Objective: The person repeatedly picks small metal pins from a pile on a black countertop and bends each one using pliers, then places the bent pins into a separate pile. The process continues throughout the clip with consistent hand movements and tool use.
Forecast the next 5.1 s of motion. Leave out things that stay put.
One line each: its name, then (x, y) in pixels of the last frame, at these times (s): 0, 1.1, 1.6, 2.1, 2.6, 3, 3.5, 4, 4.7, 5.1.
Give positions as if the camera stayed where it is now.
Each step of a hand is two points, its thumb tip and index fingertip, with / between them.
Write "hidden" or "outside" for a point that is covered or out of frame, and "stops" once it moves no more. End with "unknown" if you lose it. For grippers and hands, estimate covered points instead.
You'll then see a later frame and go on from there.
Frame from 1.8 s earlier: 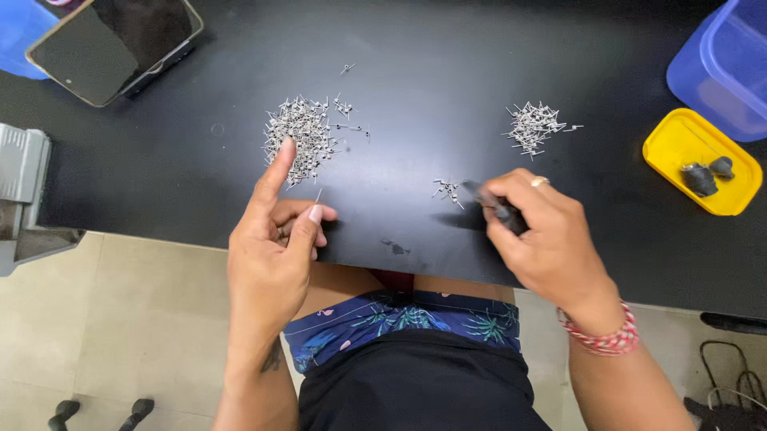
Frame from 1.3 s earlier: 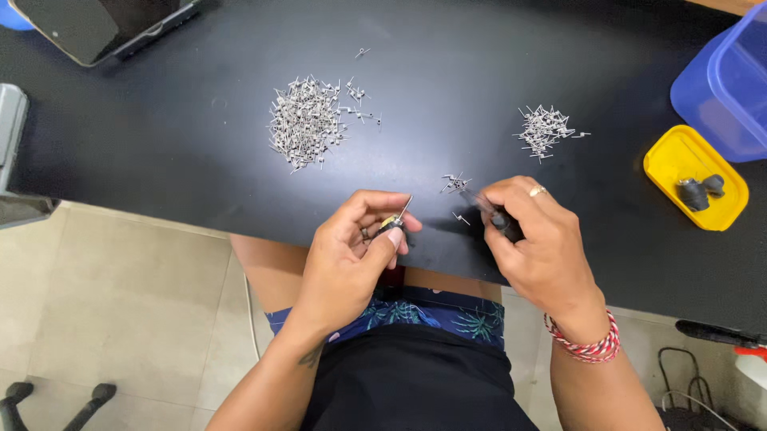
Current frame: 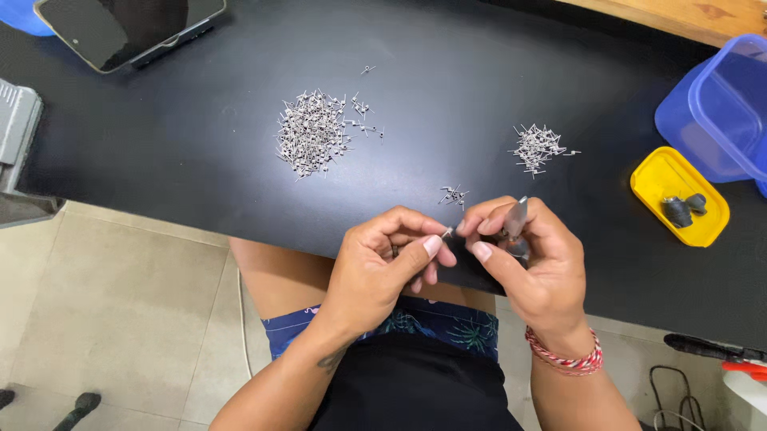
black-handled pliers: (515, 233) (478, 250) (478, 252) (474, 250) (479, 261) (481, 260) (496, 261) (488, 270) (490, 264) (482, 269)
rod tool with black taped handle: (410, 253) (405, 269) (402, 251) (397, 243) (400, 247) (396, 260) (410, 271) (405, 261) (400, 276) (405, 280)
small metal pin: (447, 232) (433, 227) (423, 215) (428, 219) (428, 231) (427, 230) (430, 235) (436, 248) (423, 238) (431, 248)
left hand: (435, 240)/(443, 232) (424, 231)/(431, 230) (416, 222)/(420, 218) (421, 230)/(426, 219) (432, 244)/(429, 227) (427, 246)/(423, 236) (424, 241)/(427, 240) (431, 251)/(436, 245) (414, 239)/(423, 237) (423, 251)/(429, 247)
right hand: (477, 242)/(490, 236) (482, 252)/(457, 235) (480, 257)/(459, 235) (471, 252)/(455, 237) (478, 265)/(462, 245) (480, 265)/(462, 243) (494, 266)/(468, 245) (494, 266)/(469, 243) (490, 267)/(463, 240) (485, 272)/(456, 254)

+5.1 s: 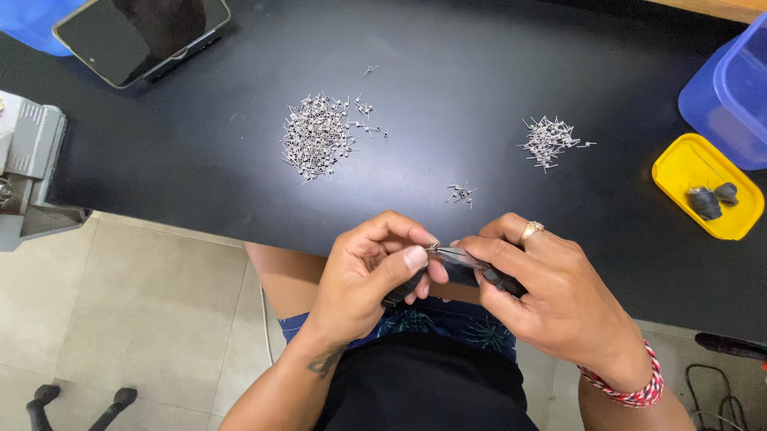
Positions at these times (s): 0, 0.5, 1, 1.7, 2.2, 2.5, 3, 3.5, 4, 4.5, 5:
black-handled pliers: (484, 268) (480, 285) (529, 234) (481, 212) (521, 216) (519, 217) (497, 238) (467, 248) (462, 261) (474, 270) (487, 264)
rod tool with black taped handle: (405, 281) (393, 282) (320, 235) (336, 200) (361, 232) (377, 254) (411, 264) (382, 271) (383, 268) (390, 298) (384, 258)
small metal pin: (434, 248) (428, 270) hidden hidden hidden hidden hidden hidden hidden hidden hidden
small metal pin: hidden hidden hidden hidden hidden hidden (444, 248) (411, 224) (410, 236) (419, 250) (416, 244)
left hand: (422, 252)/(429, 247) (415, 272)/(423, 266) (348, 216)/(353, 209) (351, 200)/(352, 181) (275, 170)/(290, 166) (409, 249)/(418, 242) (437, 261)/(432, 241) (398, 230)/(405, 228) (399, 230)/(401, 241) (416, 264)/(396, 262) (413, 253)/(410, 216)
right hand: (487, 271)/(458, 253) (479, 288)/(456, 271) (523, 240)/(525, 231) (481, 213)/(479, 206) (498, 211)/(504, 203) (470, 235)/(494, 219) (455, 252)/(472, 239) (465, 249)/(442, 225) (463, 264)/(435, 246) (465, 267)/(444, 252) (486, 264)/(460, 238)

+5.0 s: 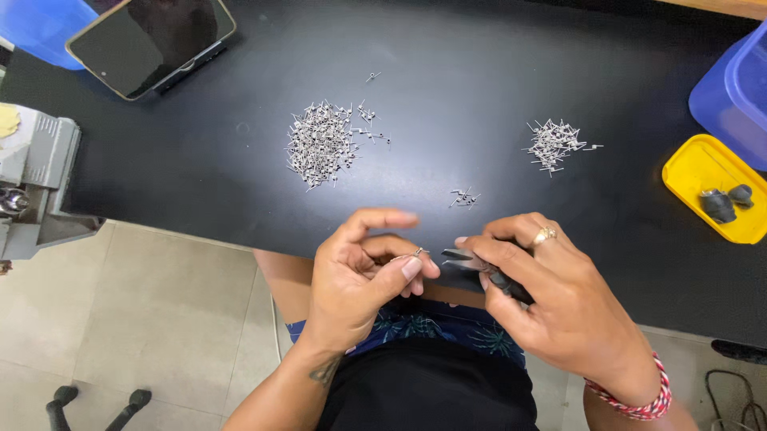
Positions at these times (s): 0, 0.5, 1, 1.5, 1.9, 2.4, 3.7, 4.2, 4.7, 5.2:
black-handled pliers: (491, 272) (477, 293) (479, 268) (469, 276) (466, 287) (489, 259) (342, 179) (443, 201) (452, 223) (436, 266)
rod tool with black taped handle: (388, 266) (381, 282) (380, 281) (385, 273) (382, 287) (303, 240) (277, 222) (346, 255) (343, 257) (356, 287)
small metal pin: (419, 251) (421, 275) (401, 242) (413, 260) (410, 275) hidden hidden hidden hidden hidden
small metal pin: hidden hidden hidden hidden hidden hidden hidden (385, 231) (374, 228) (378, 255)
left hand: (417, 260)/(414, 223) (411, 276)/(414, 276) (387, 247)/(396, 242) (407, 273)/(410, 254) (399, 283)/(406, 274) (328, 221)/(334, 215) (295, 203)/(306, 184) (378, 238)/(380, 225) (363, 238)/(371, 233) (361, 260)/(372, 254)
right hand: (491, 271)/(464, 246) (484, 284)/(448, 269) (477, 270)/(450, 245) (469, 274)/(443, 256) (469, 285)/(442, 267) (485, 266)/(478, 256) (353, 192)/(334, 174) (388, 234)/(417, 196) (431, 243)/(424, 224) (441, 263)/(405, 245)

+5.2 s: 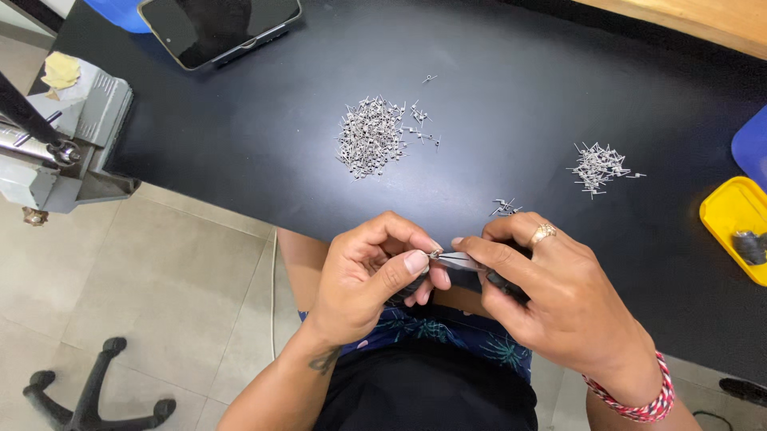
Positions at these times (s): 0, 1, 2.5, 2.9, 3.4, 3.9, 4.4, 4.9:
black-handled pliers: (489, 272) (562, 226) (573, 251) (549, 252) (576, 253) (561, 250) (551, 251) (606, 249)
rod tool with black taped handle: (411, 283) (339, 212) (453, 246) (441, 211) (445, 232) (445, 232) (459, 236) (451, 252)
small metal pin: hidden hidden (525, 237) (525, 237) (525, 237) (525, 237) (533, 241) (543, 246)
left hand: (422, 257)/(431, 252) (357, 197)/(346, 124) (478, 247)/(492, 222) (459, 228)/(466, 195) (459, 414)/(497, 359) (444, 382)/(462, 330) (453, 255)/(452, 228) (479, 231)/(506, 232)
right hand: (493, 269)/(461, 248) (554, 230)/(551, 219) (547, 244)/(554, 236) (531, 242)/(537, 241) (558, 240)/(568, 233) (548, 245)/(553, 241) (537, 239)/(538, 238) (557, 248)/(580, 244)

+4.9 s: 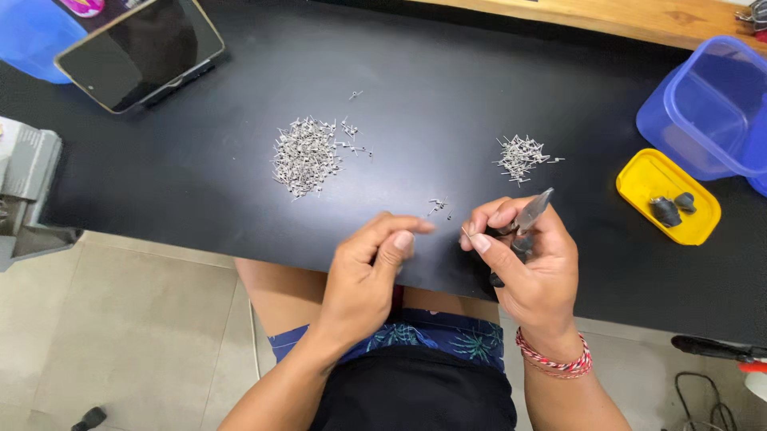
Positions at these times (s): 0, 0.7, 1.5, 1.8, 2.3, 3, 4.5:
black-handled pliers: (520, 230) (493, 245) (457, 262) (453, 275) (459, 278) (471, 278) (457, 221)
rod tool with black taped handle: (381, 254) (394, 263) (384, 273) (379, 277) (376, 280) (372, 275) (291, 232)
small metal pin: (466, 236) (434, 245) (409, 235) (405, 252) (409, 253) (403, 257) (317, 209)
left hand: (404, 230)/(431, 227) (421, 252)/(427, 243) (396, 248)/(400, 239) (393, 243)/(396, 257) (402, 270)/(399, 262) (401, 264)/(396, 228) (314, 218)/(316, 202)
right hand: (479, 235)/(498, 229) (468, 256)/(465, 236) (446, 269)/(430, 244) (444, 279)/(427, 255) (451, 283)/(431, 257) (465, 281)/(443, 254) (459, 224)/(445, 219)

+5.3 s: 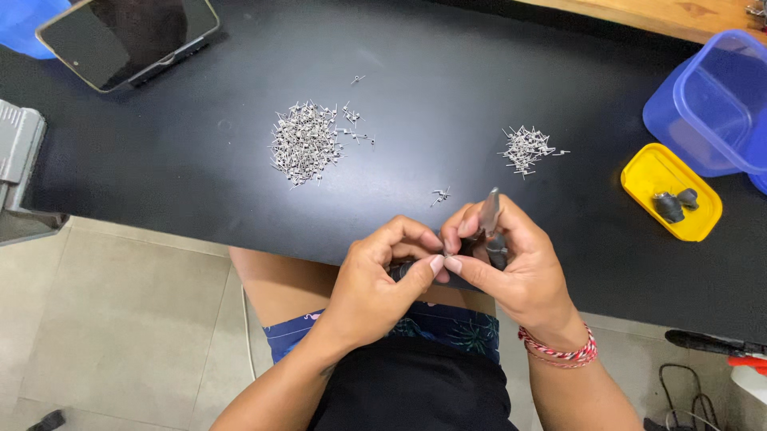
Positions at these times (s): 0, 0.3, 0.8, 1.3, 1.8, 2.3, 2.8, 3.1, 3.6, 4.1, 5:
black-handled pliers: (493, 235) (481, 259) (463, 262) (459, 278) (470, 277) (480, 209) (489, 194) (510, 218) (487, 251) (461, 252) (459, 268)
rod tool with black taped handle: (405, 268) (392, 272) (387, 262) (385, 276) (392, 281) (304, 224) (384, 242) (403, 257) (394, 266) (384, 274) (371, 258)
small metal pin: (446, 254) (416, 229) (414, 234) (411, 254) (417, 258) hidden hidden hidden hidden hidden hidden
small metal pin: hidden hidden hidden hidden hidden hidden hidden (452, 232) (412, 225) (409, 227) (408, 241)
left hand: (438, 259)/(442, 249) (407, 238)/(411, 235) (410, 250)/(418, 233) (402, 243)/(405, 255) (414, 274)/(402, 269) (316, 211)/(307, 146) (403, 242)/(410, 215) (430, 248)/(436, 226) (405, 235)/(411, 231) (398, 234)/(404, 234) (404, 251)/(397, 239)
right hand: (438, 259)/(455, 234) (467, 263)/(455, 246) (463, 269)/(440, 246) (462, 283)/(435, 262) (468, 280)/(440, 262) (481, 215)/(472, 201) (460, 201)/(465, 192) (460, 235)/(484, 217) (466, 258)/(456, 236) (464, 254)/(434, 232) (465, 272)/(436, 250)

